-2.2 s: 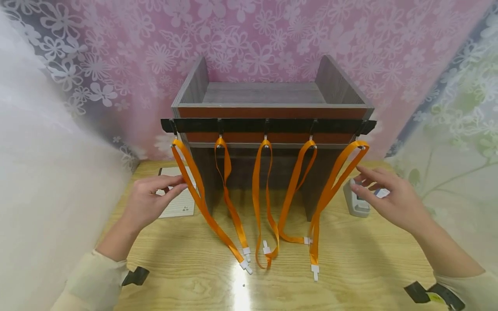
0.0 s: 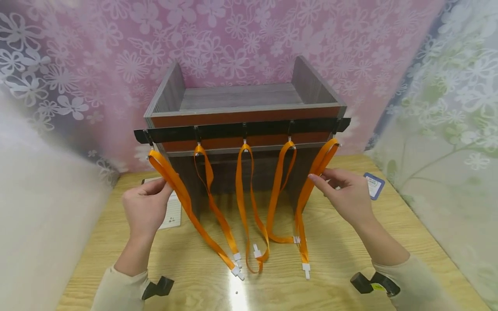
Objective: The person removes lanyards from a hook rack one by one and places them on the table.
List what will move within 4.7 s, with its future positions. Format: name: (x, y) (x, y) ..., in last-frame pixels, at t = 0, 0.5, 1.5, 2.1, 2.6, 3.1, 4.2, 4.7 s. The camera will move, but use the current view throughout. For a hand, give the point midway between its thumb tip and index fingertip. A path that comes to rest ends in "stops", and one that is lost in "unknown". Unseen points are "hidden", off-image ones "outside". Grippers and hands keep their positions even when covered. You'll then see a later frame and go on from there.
orange lanyard with white clip: (303, 197) (303, 193) (367, 158) (395, 168) (392, 177) (380, 192) (356, 236) (353, 238)
right hand: (317, 179) (321, 174) (383, 152) (412, 149) (408, 163) (390, 184) (362, 226) (355, 233)

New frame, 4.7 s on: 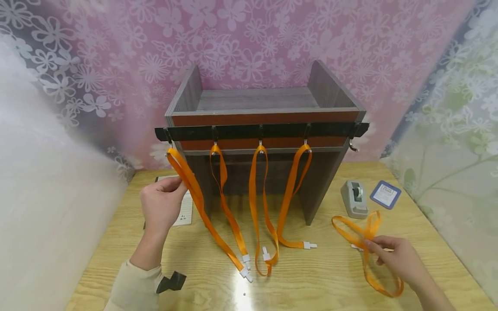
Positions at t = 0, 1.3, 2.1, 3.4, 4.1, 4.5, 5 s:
orange lanyard with white clip: (367, 246) (355, 240) stops
orange lanyard with white clip: (287, 198) (287, 198) (287, 198) (287, 198) (287, 195) (295, 193) (320, 179)
right hand: (369, 242) (378, 222) (357, 209) (312, 192) (293, 194) (305, 192) (322, 176)

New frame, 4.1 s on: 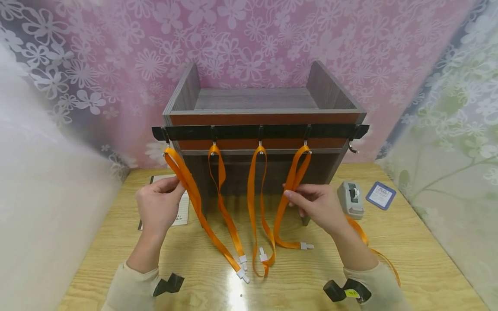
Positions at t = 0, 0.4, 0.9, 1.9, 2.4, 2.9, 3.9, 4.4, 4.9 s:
orange lanyard with white clip: (286, 196) (294, 194) (320, 180) (389, 173) (395, 193) (376, 212) (347, 244) (345, 255) (343, 258)
right hand: (292, 195) (303, 193) (322, 178) (392, 168) (398, 195) (383, 214) (350, 235) (341, 239) (336, 238)

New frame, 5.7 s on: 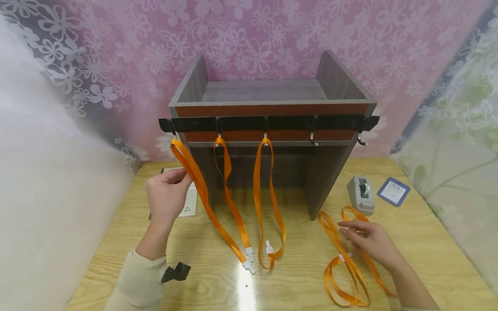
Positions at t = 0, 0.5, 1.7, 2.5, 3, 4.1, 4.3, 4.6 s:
orange lanyard with white clip: (265, 201) (265, 201) (265, 201) (265, 201) (258, 198) (267, 187) (276, 179) (297, 176)
right hand: (345, 227) (344, 218) (299, 200) (271, 199) (262, 204) (271, 195) (281, 189) (298, 179)

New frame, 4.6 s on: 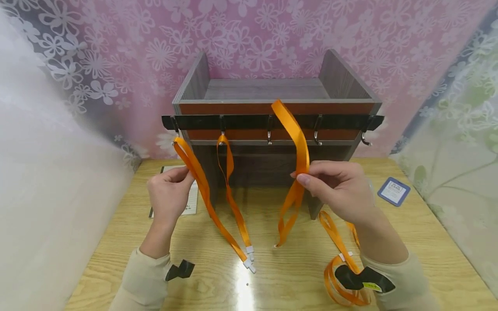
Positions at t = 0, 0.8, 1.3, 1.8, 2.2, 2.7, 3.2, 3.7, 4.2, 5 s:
orange lanyard with white clip: (301, 175) (339, 196) (344, 209) (339, 222) (323, 232) (315, 248) (312, 258) (310, 264) (304, 265) (304, 265)
right hand: (302, 179) (349, 185) (356, 198) (350, 208) (330, 222) (324, 232) (317, 243) (312, 254) (315, 236) (324, 208)

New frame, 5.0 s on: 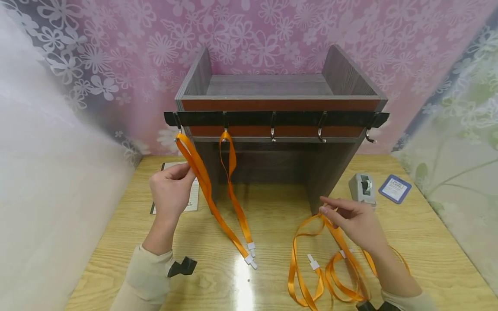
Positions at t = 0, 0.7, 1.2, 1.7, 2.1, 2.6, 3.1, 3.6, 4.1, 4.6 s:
orange lanyard with white clip: (231, 189) (231, 189) (231, 189) (231, 189) (231, 189) (235, 188) (238, 186) (242, 178) (244, 174) (248, 181)
left hand: (202, 164) (200, 166) (196, 172) (221, 175) (232, 171) (240, 170) (244, 171) (244, 170) (248, 170) (255, 189)
right hand: (326, 206) (349, 182) (345, 172) (341, 172) stops

